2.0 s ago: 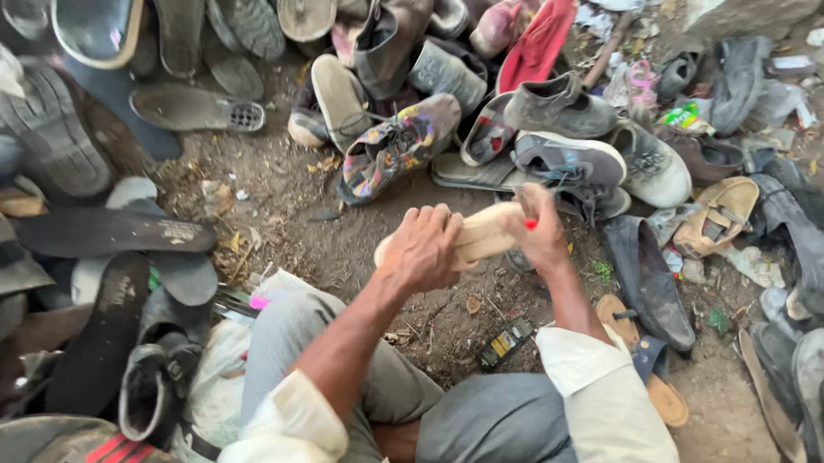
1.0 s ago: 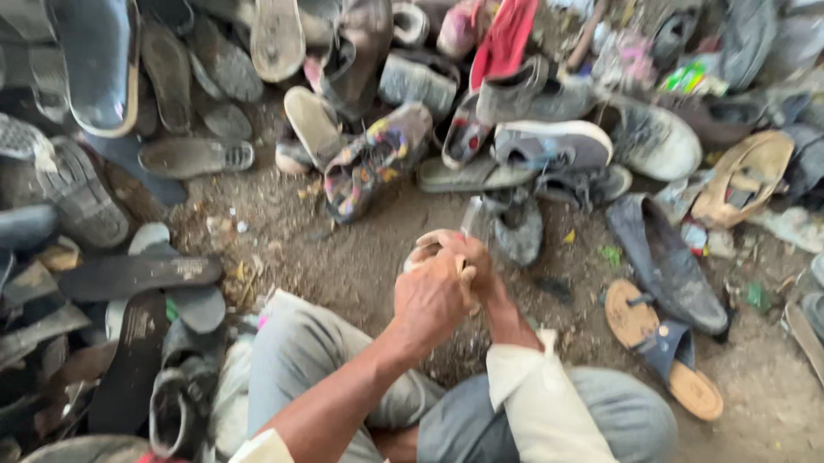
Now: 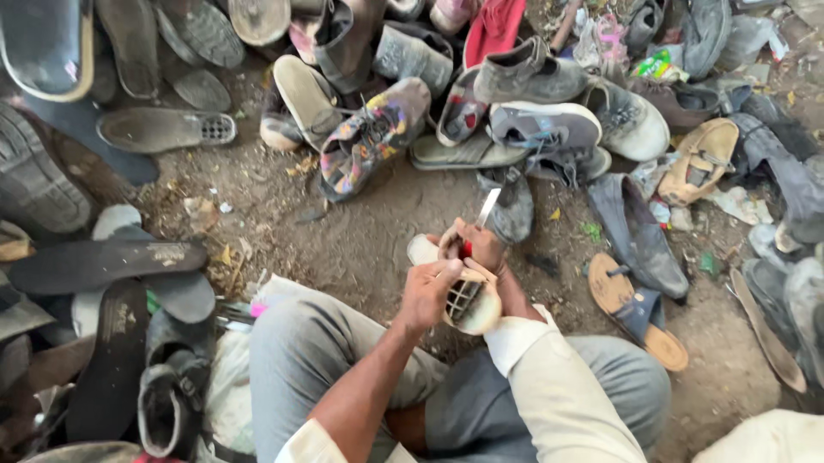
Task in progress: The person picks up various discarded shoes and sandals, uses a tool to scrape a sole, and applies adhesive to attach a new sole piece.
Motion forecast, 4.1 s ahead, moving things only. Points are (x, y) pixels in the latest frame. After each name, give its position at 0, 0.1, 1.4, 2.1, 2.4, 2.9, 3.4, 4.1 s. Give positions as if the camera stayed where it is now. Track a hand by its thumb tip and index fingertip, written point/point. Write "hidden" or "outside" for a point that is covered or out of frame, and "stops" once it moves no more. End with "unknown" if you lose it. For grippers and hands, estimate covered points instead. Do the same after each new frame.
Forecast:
red utility knife: (472, 237) (482, 242) (521, 283) stops
beige waffle-grid sole: (463, 296) (473, 306) (382, 208) (408, 223) (437, 243) (423, 250) (325, 41) hidden
worn tan insole: (482, 270) (486, 278) (435, 278) (308, 236) hidden hidden hidden hidden
olive canvas shoe: (463, 153) (463, 153) (463, 153) (463, 153) (463, 153) (463, 153) (463, 153) (463, 212)
left hand: (461, 275)/(469, 276) (468, 286)/(477, 285) (390, 205)/(372, 208) (386, 201)/(372, 213) (401, 206)/(412, 212) (384, 211)/(376, 209) (373, 114)/(360, 104) (459, 221)/(448, 229)
right hand: (460, 225)/(446, 248) (470, 224)/(454, 249) (441, 288)/(440, 289) (440, 338)/(432, 305) (455, 278)/(499, 233) (457, 286)/(473, 245) (453, 273)/(467, 248) (440, 263)/(464, 218)

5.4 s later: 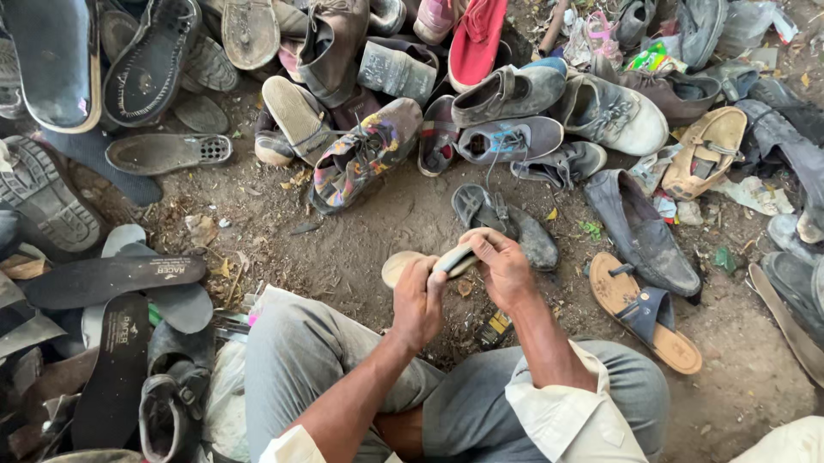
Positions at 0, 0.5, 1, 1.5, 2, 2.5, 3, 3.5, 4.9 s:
olive canvas shoe: (440, 264) (429, 265) (435, 275) (376, 219) (360, 226) (381, 249) (452, 266) (440, 250) (417, 240)
left hand: (443, 270)/(440, 260) (416, 261)/(427, 268) (458, 273)/(449, 268) (365, 177)/(353, 192) (347, 171)/(336, 192) (371, 178)/(355, 194) (454, 245)/(432, 244) (434, 223)/(419, 235) (368, 184)/(370, 208)
right hand: (478, 239)/(465, 243) (440, 266)/(458, 248) (474, 252)/(453, 279) (372, 241)/(365, 244) (349, 252)/(345, 248) (375, 256)/(372, 262) (450, 264)/(440, 268) (410, 260)/(409, 271) (412, 233)/(404, 242)

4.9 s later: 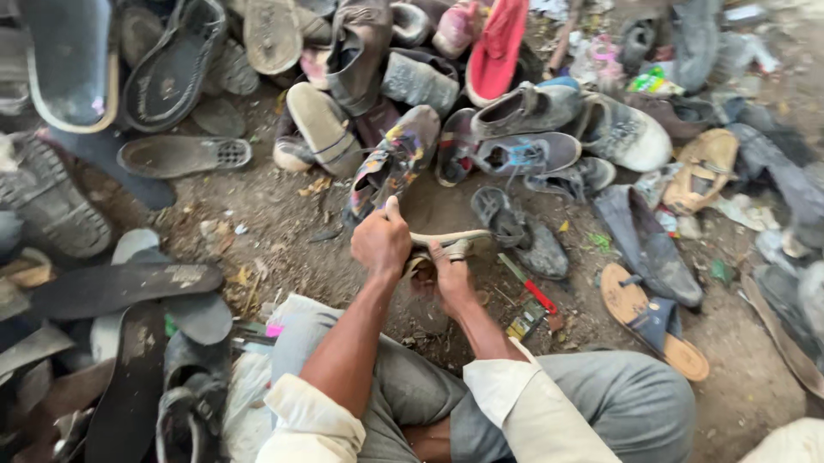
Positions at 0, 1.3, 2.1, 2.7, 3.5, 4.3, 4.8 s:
olive canvas shoe: (438, 251) (477, 250) (414, 249) (434, 293) (445, 262) (448, 247) (447, 287)
stained cream shoe sole: hidden hidden hidden (422, 271) (422, 252) (420, 231) (443, 248)
left hand: (394, 195)/(393, 218) (436, 221)/(425, 250) (396, 195)/(395, 220) (428, 205)/(419, 229) (423, 211)/(414, 224) (417, 202)/(404, 215) (447, 225)/(444, 228)
right hand: (434, 243)/(424, 252) (447, 264)/(438, 256) (396, 269)/(390, 280) (404, 329)/(403, 314) (412, 293)/(411, 292) (431, 288)/(441, 266) (460, 267)/(455, 264)

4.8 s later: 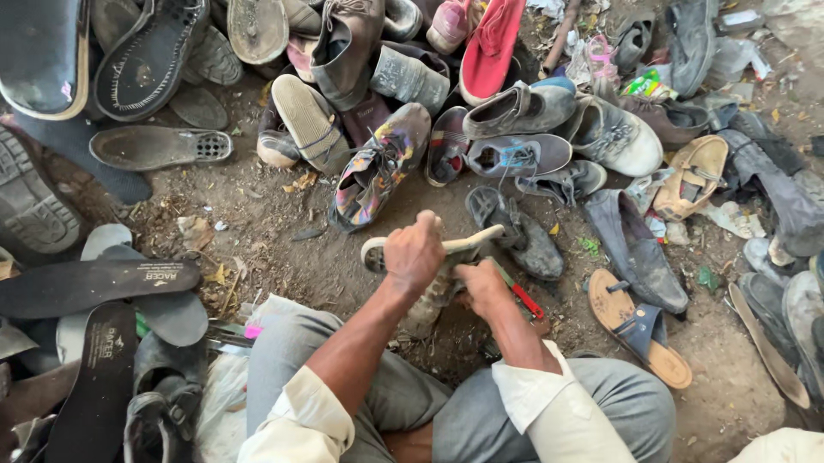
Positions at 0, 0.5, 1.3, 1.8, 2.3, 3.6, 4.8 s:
olive canvas shoe: (438, 286) (415, 269) (432, 252) (441, 280) (440, 280) (430, 284) (433, 282)
stained cream shoe sole: (435, 247) (411, 267) (418, 235) (448, 244) (425, 265) (424, 256) (416, 268)
left hand: (440, 224)/(437, 226) (466, 228)/(447, 235) (433, 197)/(428, 205) (467, 233)/(445, 238) (465, 234)/(460, 213) (442, 208)/(460, 217) (453, 207)/(469, 228)
right hand: (451, 266)/(446, 263) (430, 261)/(433, 262) (422, 275)/(424, 272) (455, 249)/(452, 238) (430, 263)/(458, 231) (448, 246)/(459, 260) (446, 247)/(451, 252)

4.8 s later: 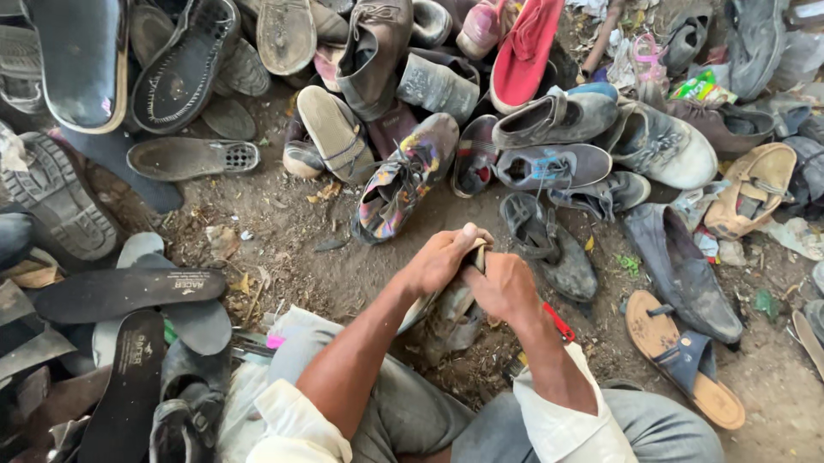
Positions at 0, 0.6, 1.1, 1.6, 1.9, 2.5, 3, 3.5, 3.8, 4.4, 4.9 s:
olive canvas shoe: (453, 306) (434, 313) (450, 308) (452, 296) (451, 305) (433, 308) (464, 278) (437, 274) (461, 241) (518, 243) (541, 257)
stained cream shoe sole: (435, 291) (416, 289) (420, 295) (423, 292) (422, 290) (429, 277) (432, 246) (411, 276) (427, 237) (436, 241) (454, 253)
left hand: (475, 229)/(492, 249) (439, 215)/(470, 235) (330, 221)/(445, 213) (460, 234)/(457, 247) (462, 234)/(456, 250) (445, 222)/(450, 247) (433, 201)/(432, 219) (453, 218)/(452, 221) (414, 216)/(426, 211) (421, 207)/(418, 227) (428, 220)/(423, 242)
right hand: (467, 269)/(473, 274) (439, 275)/(456, 284) (475, 251)/(485, 259) (466, 249)/(474, 269) (470, 265)/(476, 276) (452, 280)/(447, 303) (484, 253)/(478, 256) (429, 271)/(444, 268) (462, 252)/(473, 251) (543, 232)/(531, 234) (580, 239)/(574, 247)

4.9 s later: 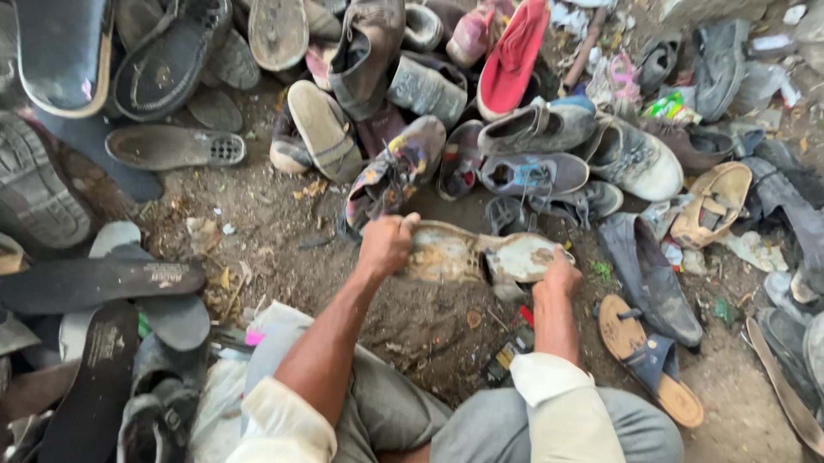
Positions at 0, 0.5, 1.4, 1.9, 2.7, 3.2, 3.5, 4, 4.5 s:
olive canvas shoe: (521, 260) (565, 257) hidden hidden hidden hidden hidden hidden hidden
stained cream shoe sole: (440, 252) (417, 234) (444, 258) outside hidden hidden hidden hidden hidden
left hand: (416, 219)/(410, 240) (361, 225)/(370, 212) (413, 228)/(409, 253) (229, 56)/(231, 81) (450, 264)/(472, 331) (459, 264)/(493, 328) (469, 270)/(484, 350) (495, 309)/(489, 376) (491, 284)/(492, 360)
right hand: (559, 243)/(553, 251) (621, 264)/(619, 276) (428, 362)/(433, 323) (515, 279)/(519, 278) (458, 300)/(464, 286) (460, 292)/(480, 293) (475, 311)/(471, 270) (479, 321)/(483, 309) (473, 310)/(479, 304)

